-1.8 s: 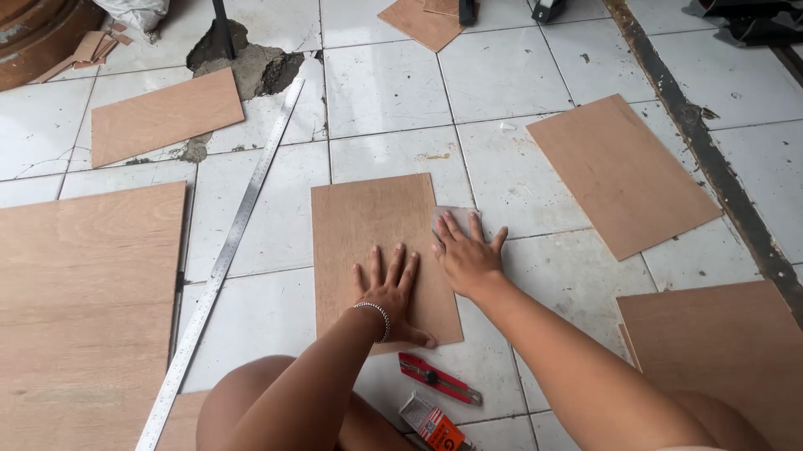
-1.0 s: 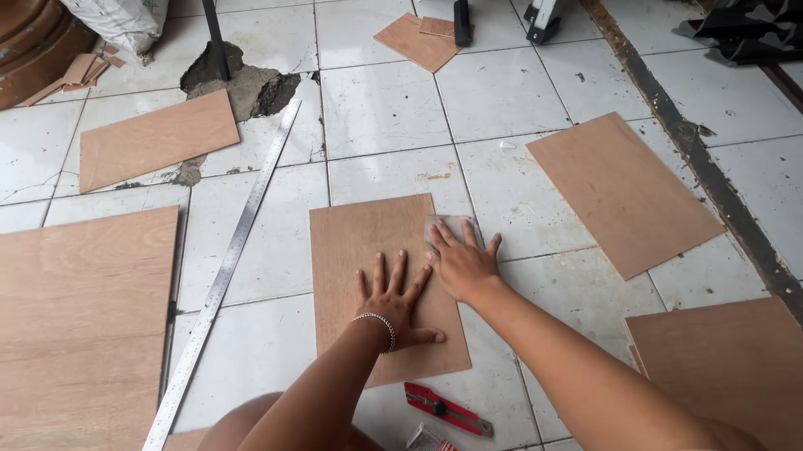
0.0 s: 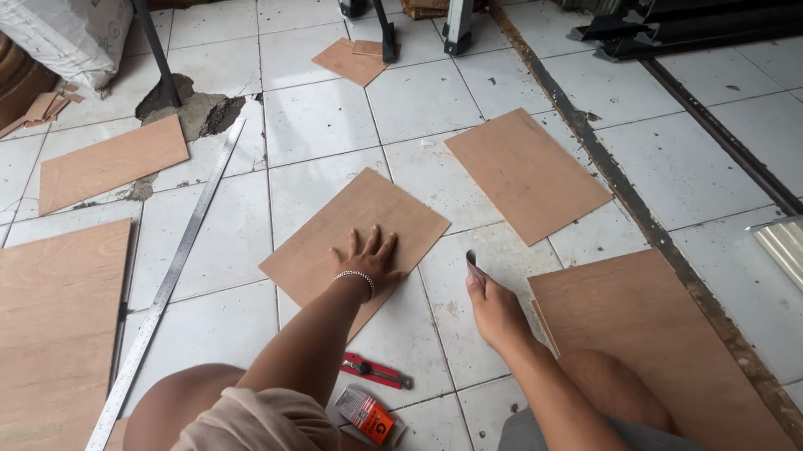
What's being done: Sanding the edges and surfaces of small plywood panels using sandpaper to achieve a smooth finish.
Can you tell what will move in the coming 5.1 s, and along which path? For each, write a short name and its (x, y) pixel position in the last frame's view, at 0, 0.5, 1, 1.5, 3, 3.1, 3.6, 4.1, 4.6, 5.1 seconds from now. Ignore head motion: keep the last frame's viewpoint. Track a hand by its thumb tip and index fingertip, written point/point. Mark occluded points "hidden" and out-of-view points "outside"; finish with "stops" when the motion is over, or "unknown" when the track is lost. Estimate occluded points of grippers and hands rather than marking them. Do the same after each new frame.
small rectangular plywood panel: (355, 252) (317, 265) (310, 261) (307, 256) (311, 251) (311, 252) (307, 261) (311, 249) (308, 257) (311, 242)
small gray sandpaper piece: (474, 266) (464, 269) (426, 280) (397, 225) (393, 203) (391, 199) (415, 277) (388, 187) (413, 274) (388, 181)
left hand: (403, 273)/(395, 233) (364, 263)/(336, 237) (376, 293)/(337, 238) (379, 288)/(335, 233) (375, 276)/(337, 227) (375, 277)/(337, 227) (378, 288)/(336, 234) (377, 275)/(338, 225) (377, 287)/(337, 234) (375, 271)/(338, 220)
right hand: (469, 274)/(474, 272) (460, 287)/(464, 272) (418, 299)/(420, 281) (379, 247)/(384, 229) (377, 222)/(380, 207) (378, 216)/(378, 202) (401, 303)/(402, 286) (376, 203)/(376, 191) (401, 302)/(400, 283) (376, 196)/(377, 185)

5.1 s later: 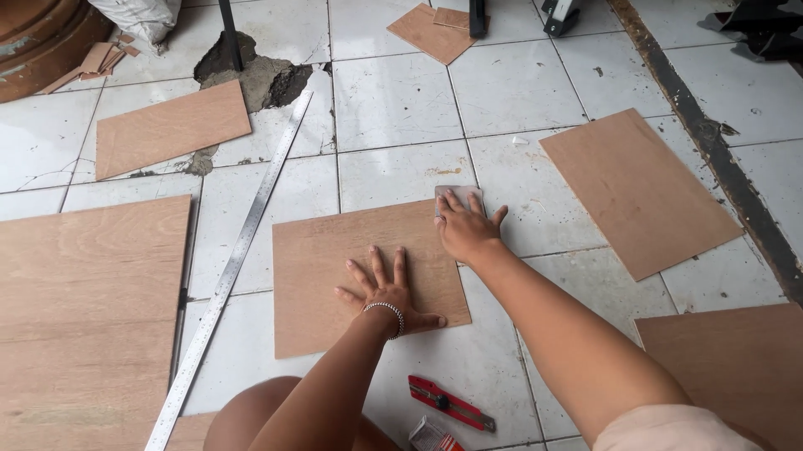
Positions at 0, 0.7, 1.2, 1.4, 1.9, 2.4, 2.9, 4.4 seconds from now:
small gray sandpaper piece: (458, 200) (471, 248) (479, 267) (498, 336) (453, 191) (491, 313) (474, 239) (459, 235)
left hand: (445, 320)/(400, 248) (447, 332)/(399, 256) (449, 332)/(397, 256) (452, 337)/(400, 260) (444, 316)/(398, 246) (448, 334)/(398, 258) (448, 323)/(402, 249) (445, 325)/(397, 251)
right hand: (444, 219)/(441, 202) (455, 275)/(453, 254) (462, 297)/(459, 271) (484, 376)/(478, 342) (438, 212)/(437, 194) (474, 351)/(472, 317) (458, 266)/(455, 246) (442, 263)/(442, 239)

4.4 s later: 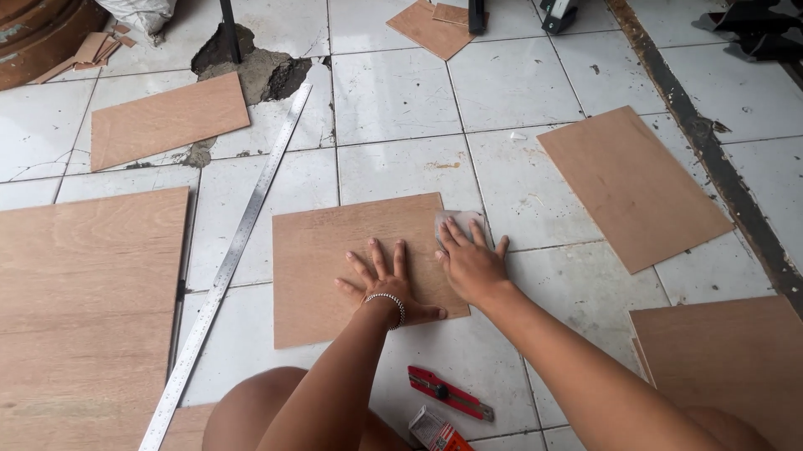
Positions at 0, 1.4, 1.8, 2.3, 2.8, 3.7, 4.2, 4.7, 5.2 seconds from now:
small gray sandpaper piece: (459, 225) (485, 326) (450, 200) (483, 311) (461, 241) (484, 318) (449, 194) (484, 324) (447, 195)
left hand: (446, 313)/(398, 241) (445, 320)/(403, 249) (445, 307)/(398, 237) (448, 322)/(399, 247) (444, 319)/(401, 245) (447, 324)/(406, 249) (440, 318)/(396, 243) (447, 330)/(401, 252) (440, 311)/(397, 239)
right hand: (443, 252)/(442, 230) (462, 363)/(464, 325) (434, 222)/(433, 200) (470, 346)/(464, 313) (448, 267)/(445, 242) (465, 356)/(465, 320) (436, 215)/(431, 197) (471, 359)/(464, 329) (431, 215)/(430, 197)

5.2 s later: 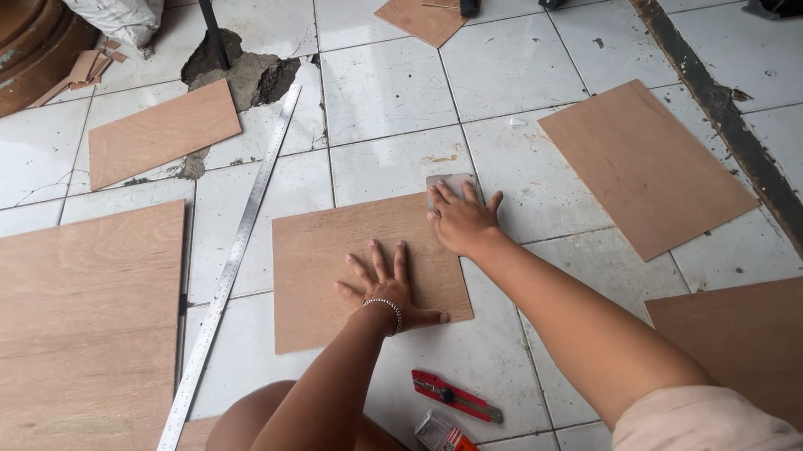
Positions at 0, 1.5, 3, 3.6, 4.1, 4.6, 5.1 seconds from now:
small rectangular plywood panel: (368, 269) (404, 291) (399, 280) (401, 277) (401, 274) (403, 271) (403, 264)
small gray sandpaper piece: (452, 190) (570, 347) (498, 284) (498, 263) (506, 285) (499, 263) (490, 237)
left hand: (448, 316)/(399, 241) (448, 382)/(442, 335) (455, 339)/(431, 281) (458, 339)/(431, 279) (459, 336)/(433, 276) (460, 331)/(432, 273) (464, 320)/(429, 265)
right hand: (435, 213)/(434, 193) (578, 359)/(558, 348) (475, 315)/(476, 284) (475, 290)/(474, 266) (487, 316)/(483, 289) (481, 295)/(476, 268) (471, 264)/(469, 239)

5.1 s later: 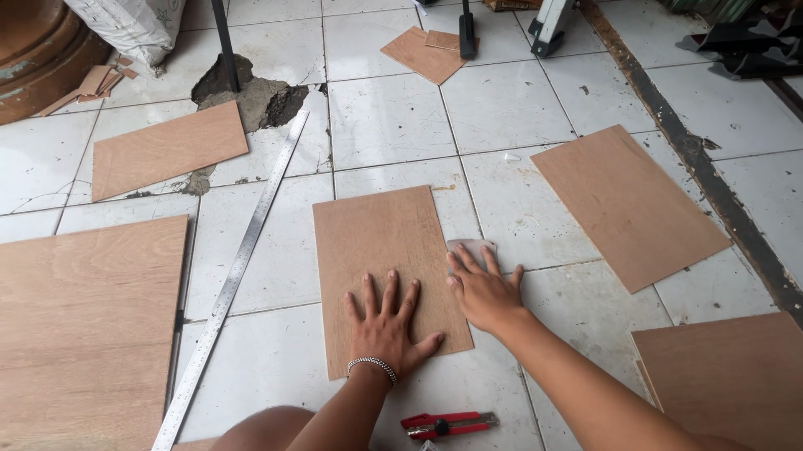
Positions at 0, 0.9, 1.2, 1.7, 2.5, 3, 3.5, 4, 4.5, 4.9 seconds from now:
small rectangular plywood panel: (389, 278) (386, 290) (388, 271) (387, 276) (379, 266) (383, 275) (382, 260) (389, 291) (392, 305) (390, 284)
small gray sandpaper piece: (472, 256) (490, 335) (449, 218) (464, 267) (430, 199) (480, 333) (431, 177) (498, 376) (497, 381) (450, 234)
left hand: (445, 333)/(414, 279) (441, 351)/(416, 291) (437, 330)/(414, 276) (437, 339)/(414, 281) (431, 324)/(409, 271) (441, 336)/(413, 280) (429, 321)/(410, 268) (439, 350)/(419, 295) (426, 350)/(410, 306) (425, 328)/(408, 286)
right hand: (453, 280)/(452, 257) (471, 369)/(469, 336) (432, 239)/(432, 220) (449, 297)/(444, 271) (416, 214)/(412, 201) (466, 371)/(461, 340) (415, 191)/(413, 178) (490, 410)/(477, 382) (465, 412)/(463, 373) (421, 251)/(427, 223)

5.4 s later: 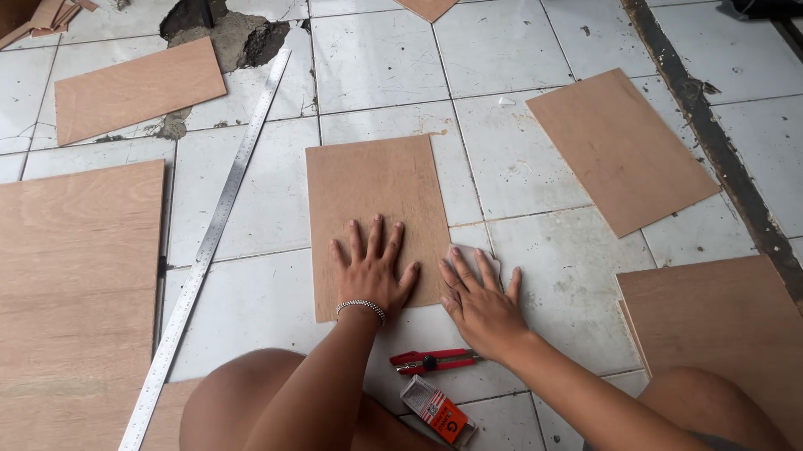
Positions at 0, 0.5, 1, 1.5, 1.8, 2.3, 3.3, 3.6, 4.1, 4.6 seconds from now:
small gray sandpaper piece: (473, 266) (440, 150) (465, 250) (444, 171) (445, 166) (458, 231) (466, 268) (440, 153) (471, 268) (435, 143)
right hand: (448, 296)/(444, 266) (417, 162)/(415, 144) (440, 275)/(439, 248) (423, 184)/(421, 169) (420, 179)/(421, 163) (435, 248)/(431, 228) (442, 290)/(439, 267) (419, 165)/(417, 149) (446, 299)/(444, 269) (413, 154)/(412, 138)

